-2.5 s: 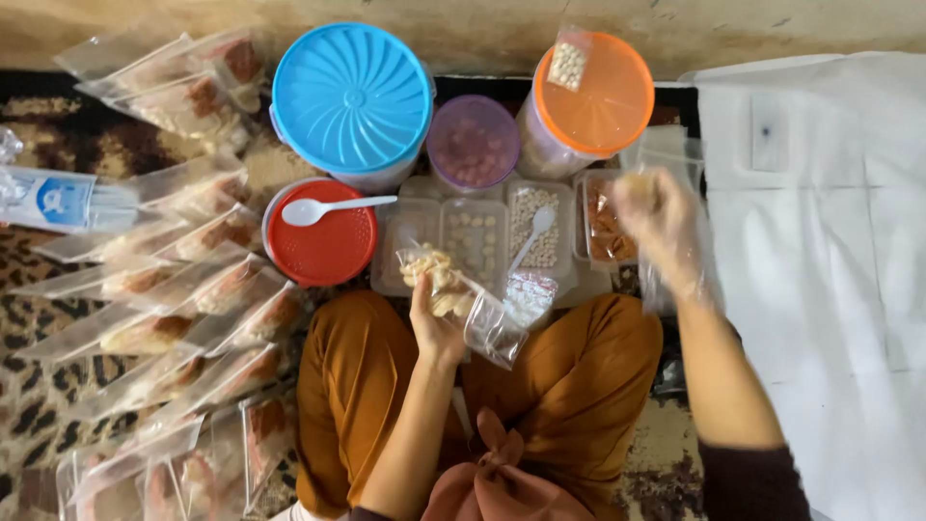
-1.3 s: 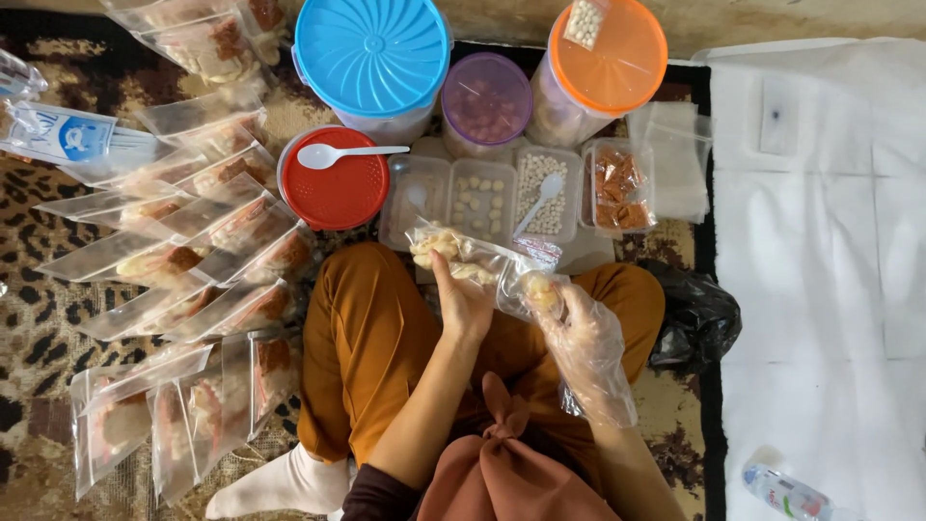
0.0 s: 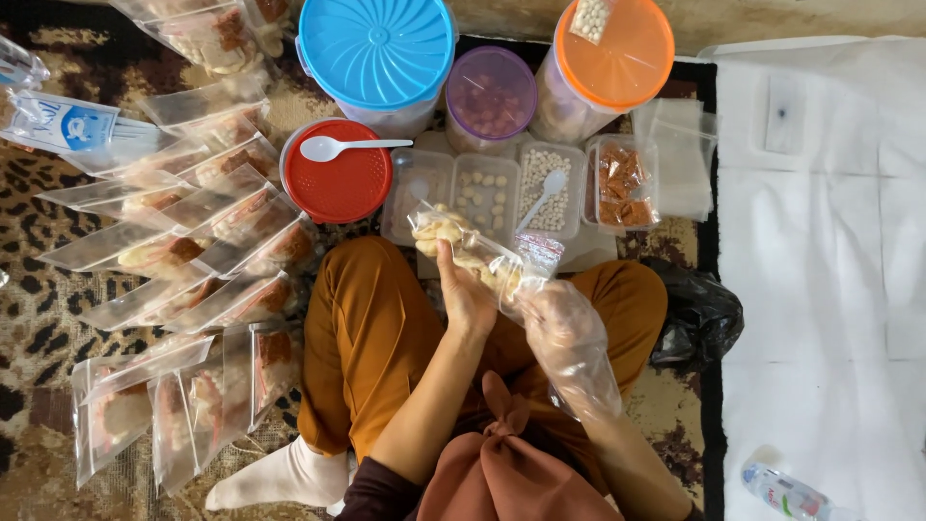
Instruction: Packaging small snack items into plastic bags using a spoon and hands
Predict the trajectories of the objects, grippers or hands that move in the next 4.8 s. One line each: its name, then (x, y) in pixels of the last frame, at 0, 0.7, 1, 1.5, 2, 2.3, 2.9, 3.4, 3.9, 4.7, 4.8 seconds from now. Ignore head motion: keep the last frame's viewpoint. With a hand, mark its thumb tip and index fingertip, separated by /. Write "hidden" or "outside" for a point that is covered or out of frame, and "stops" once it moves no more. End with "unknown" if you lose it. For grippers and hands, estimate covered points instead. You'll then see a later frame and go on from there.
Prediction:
clear zip bag of snacks: (470, 252) (465, 253) (468, 257) (460, 255) (462, 257) (460, 251) (458, 247) (454, 251) (456, 250) (522, 234) (538, 238)
round pale cracker: (508, 276) (489, 266) (474, 267) (465, 268) (460, 266) (468, 266) (469, 258) (460, 262) (464, 261) (532, 238) (548, 246)
left hand: (436, 235)/(464, 232) (432, 238)/(461, 233) (433, 245)/(461, 235) (435, 240)/(472, 237) (427, 244)/(465, 241) (441, 248)/(483, 242) (440, 251)/(476, 238) (430, 250)/(474, 235) (437, 245)/(481, 234) (421, 249)/(434, 237) (446, 266)/(464, 239)
right hand: (525, 299)/(526, 305) (522, 313)/(500, 286) (539, 306)/(534, 293) (529, 312)/(484, 290) (522, 327)/(525, 306) (488, 323)/(507, 278) (484, 321)/(503, 295) (512, 319)/(506, 290) (504, 303)/(512, 272) (572, 248)/(593, 261) (596, 225)/(615, 251)

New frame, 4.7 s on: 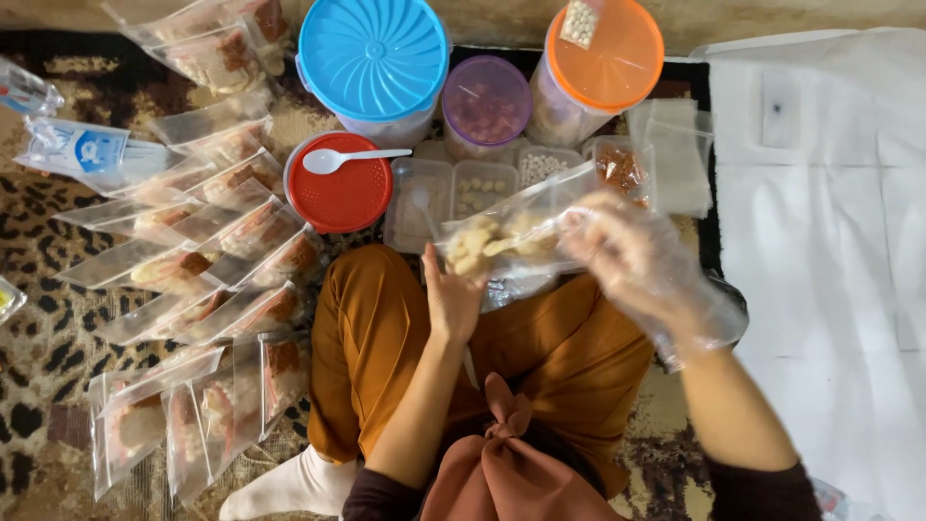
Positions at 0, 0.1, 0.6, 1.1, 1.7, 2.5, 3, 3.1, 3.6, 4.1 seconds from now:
clear zip bag of snacks: (518, 232) (534, 234) (522, 249) (523, 265) (525, 268) (532, 296) (534, 285) (533, 284) (529, 289) (532, 302)
round pale cracker: (528, 234) (544, 242) (548, 250) (531, 277) (534, 273) (544, 303) (542, 287) (543, 288) (538, 294) (533, 312)
left hand: (421, 251)/(434, 240) (446, 266)/(463, 240) (483, 282)/(465, 237) (465, 270)/(467, 253) (476, 278)/(476, 256) (538, 322)/(537, 286) (529, 292)/(530, 264) (524, 282)/(529, 264) (524, 288)/(526, 268) (523, 310)/(527, 283)
right hand: (566, 242)/(588, 254) (588, 217)/(607, 242) (583, 262)/(591, 252) (564, 284)/(546, 286) (562, 287)/(541, 271) (565, 289)/(545, 295) (561, 267)/(542, 269) (563, 268)/(548, 270) (561, 280)/(532, 259) (555, 280)/(528, 271)

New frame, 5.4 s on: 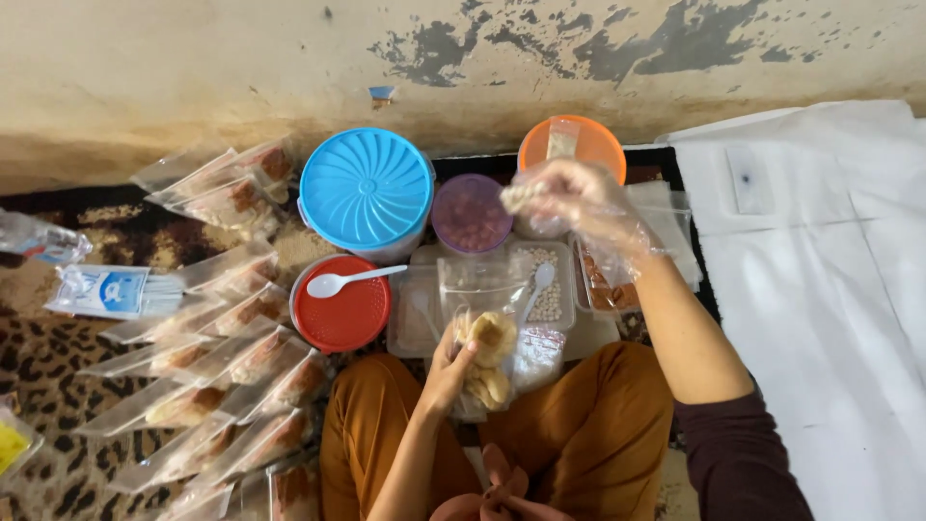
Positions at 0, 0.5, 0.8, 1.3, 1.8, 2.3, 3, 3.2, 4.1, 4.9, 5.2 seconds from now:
clear zip bag of snacks: (482, 336) (508, 373) (519, 396) (524, 423) (526, 432) (535, 439) (523, 437) (527, 446) (534, 456) (519, 447) (520, 434)
round pale cracker: (491, 336) (514, 378) (528, 406) (535, 429) (537, 439) (546, 448) (534, 448) (537, 462) (548, 467) (533, 437) (533, 433)
sachet of small white balls: (521, 195) (515, 353) (504, 408) (514, 424) (513, 428) (518, 440) (514, 439) (517, 443) (524, 473) (503, 426) (504, 422)
left hand: (478, 341)/(467, 310) (501, 386)/(497, 345) (513, 414)/(508, 367) (489, 411)/(501, 372) (513, 450)/(499, 383) (520, 449)/(511, 389) (487, 427)/(502, 379) (491, 428)/(509, 381) (499, 442)/(513, 394) (537, 453)/(510, 382) (530, 438)/(509, 389)
right hand: (515, 204)/(516, 197) (508, 321)/(507, 332) (516, 414)/(520, 398) (517, 417)/(520, 404) (523, 410)/(523, 402) (526, 437)/(510, 428) (510, 431)/(503, 425) (524, 444)/(515, 438) (536, 468)/(532, 461) (510, 432)/(499, 408) (516, 420)/(518, 421)

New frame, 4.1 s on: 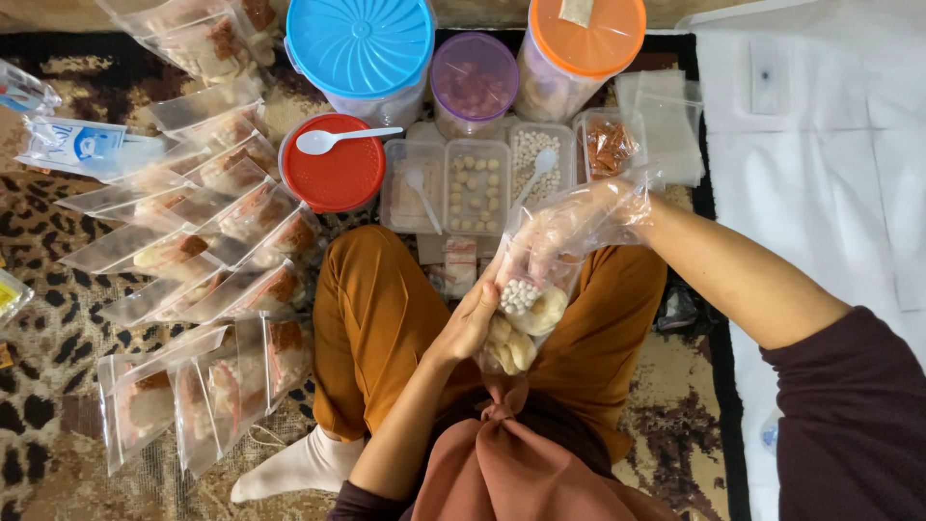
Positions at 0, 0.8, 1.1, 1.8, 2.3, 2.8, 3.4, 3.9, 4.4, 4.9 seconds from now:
clear zip bag of snacks: (527, 298) (512, 290) (514, 281) (497, 280) (457, 223) (460, 192) (471, 211) (477, 226) (476, 231) (480, 236)
round pale cracker: (540, 308) (526, 291) (526, 289) (505, 274) (473, 223) (478, 194) (487, 216) (490, 229) (489, 243) (488, 249)
sachet of small white balls: (518, 295) (497, 277) (498, 275) (477, 259) (441, 212) (444, 184) (456, 204) (457, 215) stops
sachet of pale seasoning powder: (576, 9) (576, 9) (576, 9) (576, 9) outside outside (468, 96) (477, 164) (471, 191) (474, 207)
left hand: (493, 282)/(509, 243) (529, 303)/(507, 241) (523, 291)/(504, 250) (518, 271)/(501, 259) (479, 207)/(466, 211) (478, 180)/(467, 182) (493, 211)/(481, 192) (496, 223)/(482, 202) (493, 240)/(477, 209) (454, 217)/(473, 202)
right hand: (530, 293)/(526, 293) (507, 257)/(496, 244) (512, 253)/(514, 260) (512, 165)/(504, 178) (578, 15)/(598, 3) (544, 10)/outside (481, 101)/(469, 89) (465, 143)/(464, 166) (474, 199)/(471, 207) (482, 213)/(484, 210)

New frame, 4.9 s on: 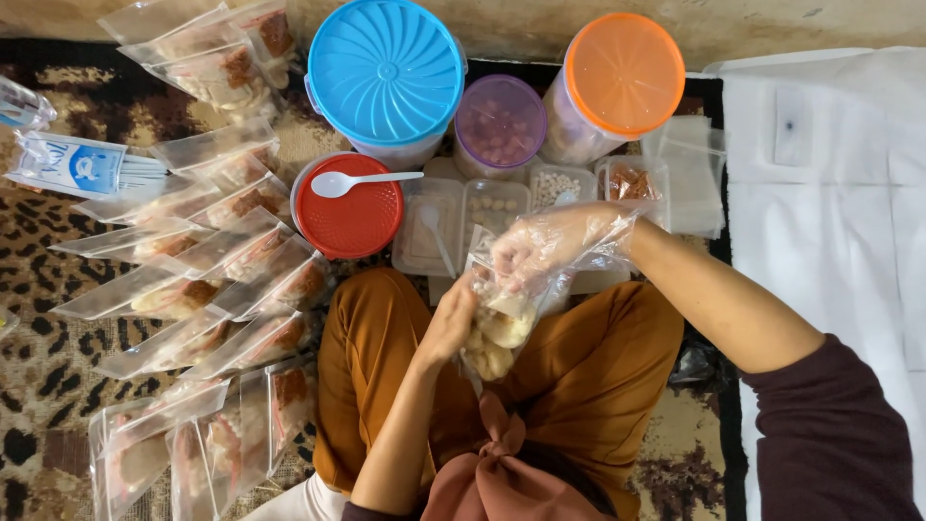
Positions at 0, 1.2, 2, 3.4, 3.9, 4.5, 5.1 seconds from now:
sachet of pale seasoning powder: (502, 291) (494, 310) hidden hidden hidden hidden hidden
sachet of red chili powder: hidden hidden hidden (636, 185) (634, 182) (677, 185) (652, 207)
left hand: (475, 286)/(494, 264) (467, 267)/(490, 252) (513, 323)/(498, 273) (518, 297)/(498, 266) stops
right hand: (509, 296)/(509, 286) (503, 283)/(495, 297) (490, 269)/(484, 279) (606, 214)/(617, 211) (616, 206)/(617, 204) (674, 207)/(681, 209) (674, 190)/(664, 202)

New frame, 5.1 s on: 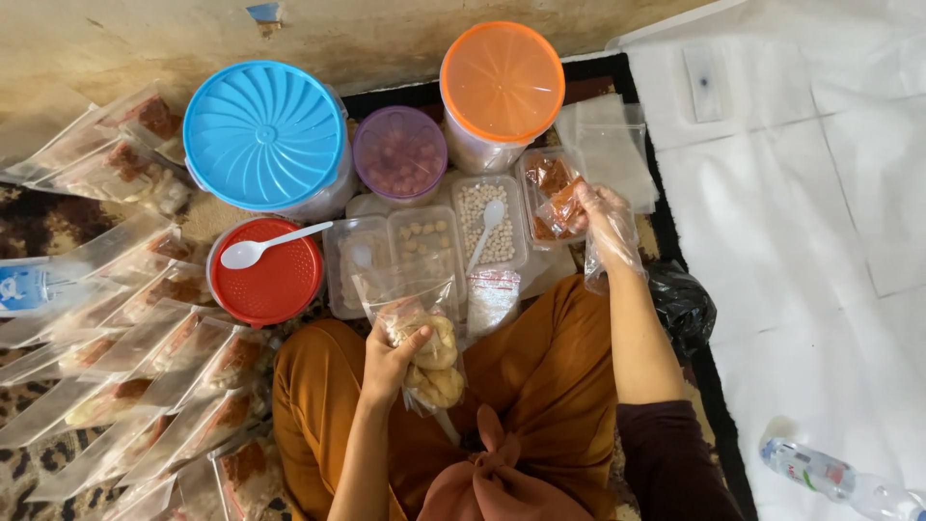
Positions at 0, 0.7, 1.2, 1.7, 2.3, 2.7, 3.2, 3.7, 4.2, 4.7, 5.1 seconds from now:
clear zip bag of snacks: (421, 339) (418, 352) (417, 372) (409, 383) (398, 414) (413, 393) (408, 379) (402, 379) (403, 398) (419, 397) (428, 384)
round pale cracker: (435, 342) (434, 355) (430, 382) (424, 392) (409, 436) (418, 419) (410, 410) (403, 413) (413, 424) (431, 418) (429, 411)
sachet of small white balls: (402, 321) (400, 338) (397, 357) (390, 364) (405, 390) (417, 375) (412, 366) (404, 371) (397, 372) (404, 367) (397, 359)
sachet of red chili powder: (564, 204) (494, 220) (385, 302) (395, 385) (425, 415) (419, 423) (413, 416) (402, 426) (415, 419) (437, 390) (433, 378)
left hand: (437, 328)/(411, 298) (438, 346)/(413, 304) (435, 375)/(411, 314) (432, 388)/(411, 327) (407, 381)/(427, 375) (406, 352)/(429, 357) (398, 342)/(415, 354) (398, 344)/(411, 359) (431, 405)/(420, 335) (442, 369)/(434, 351) (432, 353)/(424, 340)
right hand: (581, 183)/(575, 196) (498, 215)/(495, 196) (395, 307)/(380, 300) (398, 368)/(377, 347) (440, 413)/(438, 402) (428, 418)/(417, 399) (435, 402)/(403, 367) (418, 419)/(415, 401) (425, 389)/(409, 368) (426, 364)/(422, 359) (417, 309)/(411, 293)

